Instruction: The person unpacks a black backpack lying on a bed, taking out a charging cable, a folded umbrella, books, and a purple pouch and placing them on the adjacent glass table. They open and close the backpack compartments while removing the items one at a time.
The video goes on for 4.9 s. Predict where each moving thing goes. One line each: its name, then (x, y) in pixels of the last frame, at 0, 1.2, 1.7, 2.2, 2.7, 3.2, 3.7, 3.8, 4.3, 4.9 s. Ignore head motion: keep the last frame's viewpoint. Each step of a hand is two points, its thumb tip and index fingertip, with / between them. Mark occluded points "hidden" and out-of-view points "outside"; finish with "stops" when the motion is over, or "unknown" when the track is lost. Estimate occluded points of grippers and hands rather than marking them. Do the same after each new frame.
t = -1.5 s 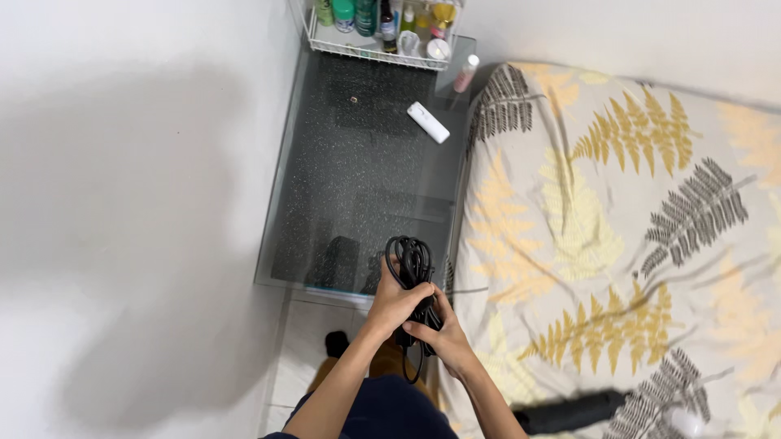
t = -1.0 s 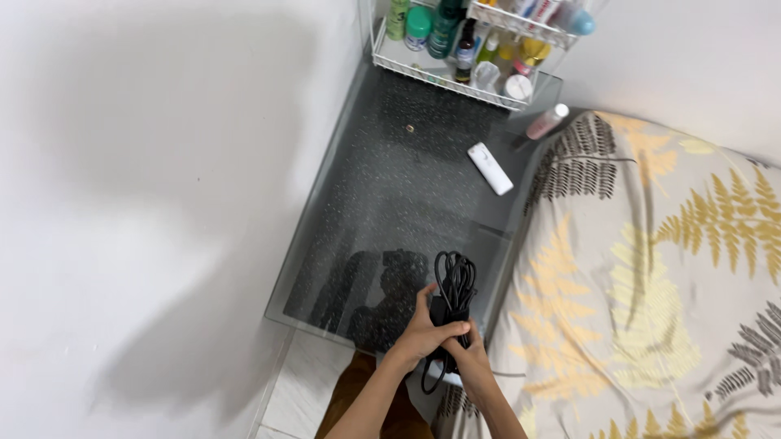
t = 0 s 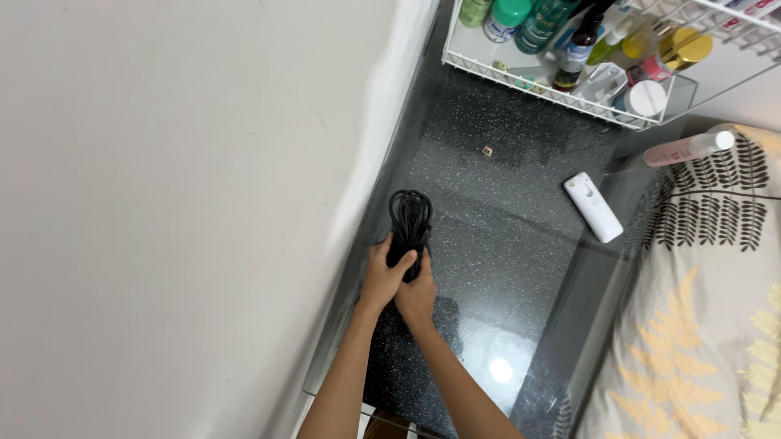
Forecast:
coiled black charging cable: (409, 238) (381, 240) (384, 254) stops
folded black umbrella: outside outside outside outside outside outside outside outside (482, 325) (437, 273)
left hand: (413, 253)/(390, 235) (431, 291)/(427, 270) outside outside outside outside outside (540, 437)/(546, 430) (421, 322)/(415, 299) (406, 305)/(387, 284)
right hand: (394, 266)/(421, 245) (449, 294)/(455, 273) outside outside outside outside outside outside (452, 366)/(497, 342) (402, 316)/(453, 288)

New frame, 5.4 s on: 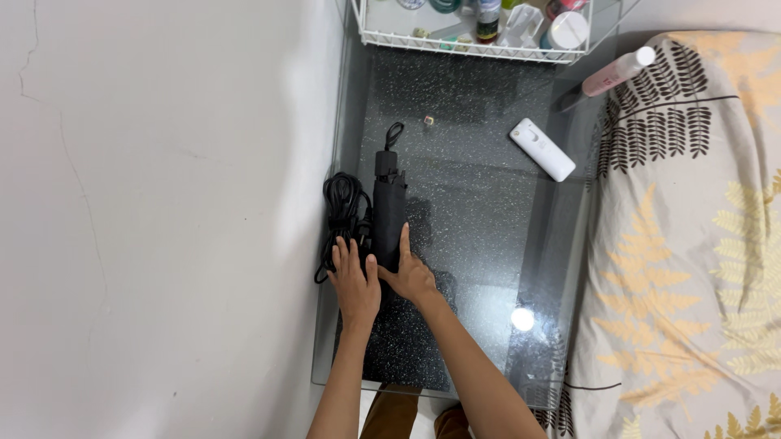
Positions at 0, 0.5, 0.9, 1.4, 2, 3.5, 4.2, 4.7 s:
folded black umbrella: (389, 222) (377, 232) (375, 209) (385, 242) (412, 224) stops
left hand: (372, 256)/(352, 242) (403, 296)/(387, 274) (381, 276)/(375, 252) (390, 307)/(383, 284) outside/(534, 430) outside outside outside
right hand: (374, 270)/(411, 227) (432, 310)/(441, 293) (455, 334)/(456, 317) (428, 327)/(425, 309) outside outside outside outside

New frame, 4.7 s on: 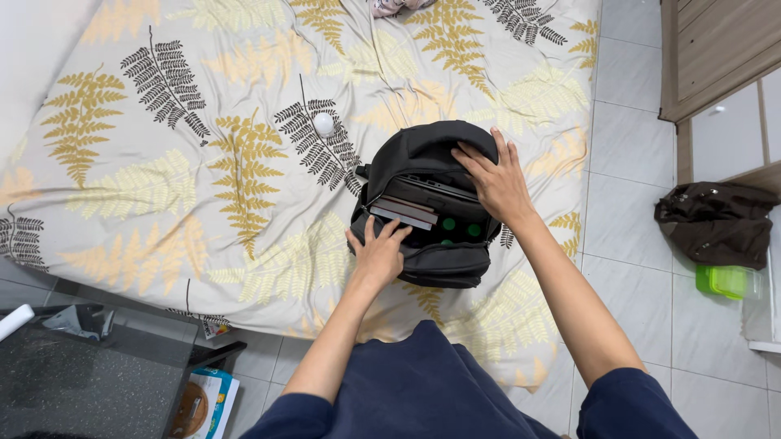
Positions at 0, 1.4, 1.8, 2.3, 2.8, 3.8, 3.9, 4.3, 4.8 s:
black backpack: (430, 204) (457, 221) (457, 223) (457, 222) (459, 223) (464, 221) (463, 222) (459, 220) (448, 213)
green Golden Ways book: (406, 209) (404, 210) (401, 210) (402, 213) (400, 214) (398, 211) (396, 212) (406, 210) (382, 215)
left hand: (393, 256)/(406, 231) (409, 258)/(402, 246) (407, 257)/(403, 247) (406, 258)/(401, 247) (404, 258)/(400, 248) (400, 259)/(398, 248) (398, 257)/(398, 247) (397, 256)/(397, 246) (401, 249)/(371, 207)
right hand: (472, 174)/(455, 149) (424, 247)/(419, 218) (425, 244)/(419, 215) (424, 242)/(419, 219) (428, 228)/(423, 215) (404, 227)/(384, 207) (405, 228)/(388, 209) (407, 232)/(394, 214) (425, 228)/(406, 205)

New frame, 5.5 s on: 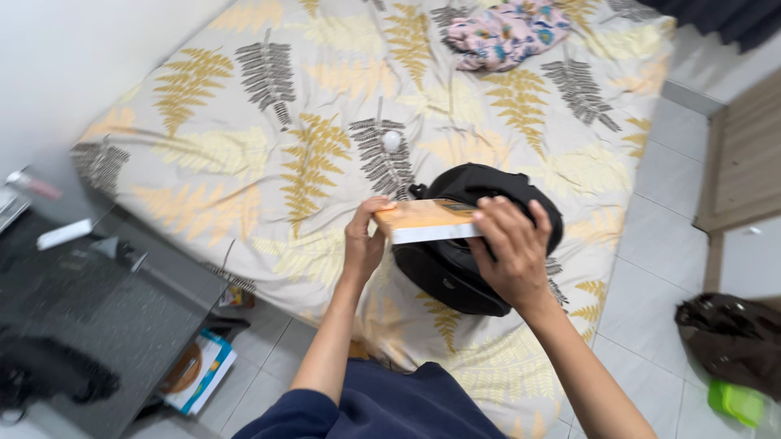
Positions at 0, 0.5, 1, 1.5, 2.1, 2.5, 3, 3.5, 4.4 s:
green Golden Ways book: (430, 221) (316, 260) (223, 346) (194, 350) (151, 336) (157, 334) (146, 333) stops
left hand: (386, 221)/(387, 207) (296, 285)/(303, 278) (211, 367)/(224, 360) (201, 385)/(207, 383) (170, 391)/(179, 389) (166, 389)/(175, 384) (138, 382)/(145, 374) (187, 343)/(192, 331) (440, 225)/(443, 213)
right hand: (472, 230)/(479, 211) (355, 273)/(352, 262) (259, 318)/(262, 327) (215, 327)/(219, 334) (179, 328)/(183, 323) (191, 327)/(192, 321) (186, 302)/(186, 303) (241, 274)/(237, 272) (490, 252)/(490, 244)

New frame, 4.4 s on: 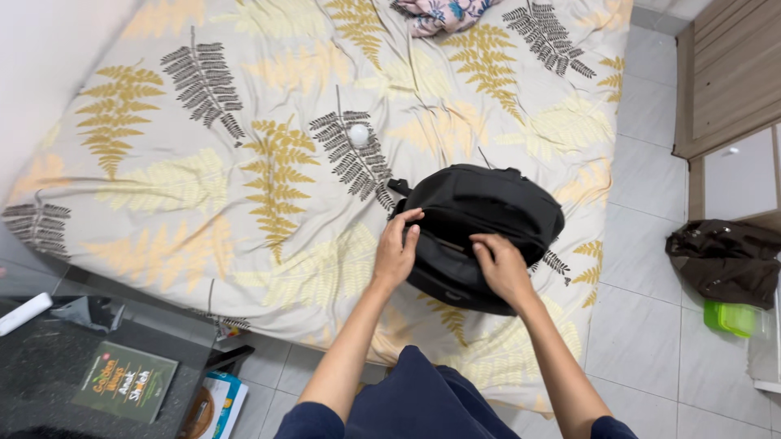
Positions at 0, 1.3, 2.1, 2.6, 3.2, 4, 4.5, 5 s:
black backpack: (478, 237) (485, 251) (481, 250) (477, 236) (481, 202) stops
red hardcover book: hidden (443, 245) (458, 246) (498, 255) (423, 249) (246, 360) (192, 395) (177, 375)
left hand: (417, 227)/(418, 213) (428, 260)/(457, 201) (420, 266)/(452, 203) (447, 265)/(451, 212) (375, 256)/(366, 236) (226, 385)/(227, 374) (185, 416)/(173, 421) (185, 392)/(166, 404)
right hand: (477, 246)/(476, 235) (460, 270)/(454, 247) (479, 264)/(483, 252) (517, 271)/(522, 252) (460, 260)/(464, 223) (264, 330)/(260, 317) (220, 366)/(216, 349) (208, 361)/(204, 338)

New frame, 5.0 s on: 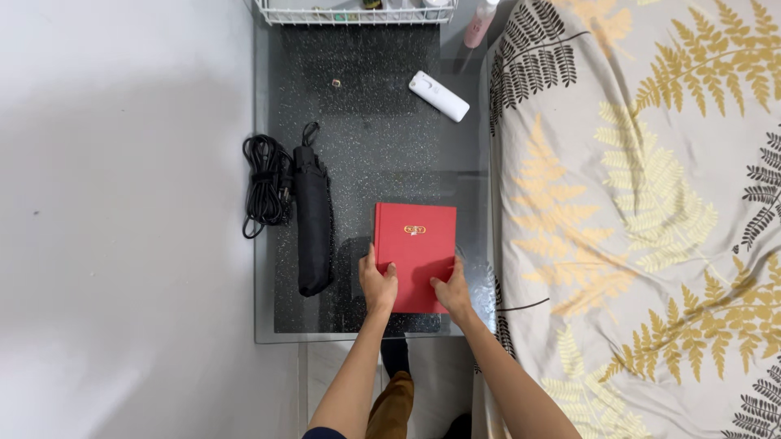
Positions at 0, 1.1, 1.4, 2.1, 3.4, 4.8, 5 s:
left hand: (392, 265)/(370, 244) (455, 373)/(454, 349) outside outside outside outside outside
right hand: (434, 279)/(453, 256) (588, 403)/(577, 376) outside outside outside unknown

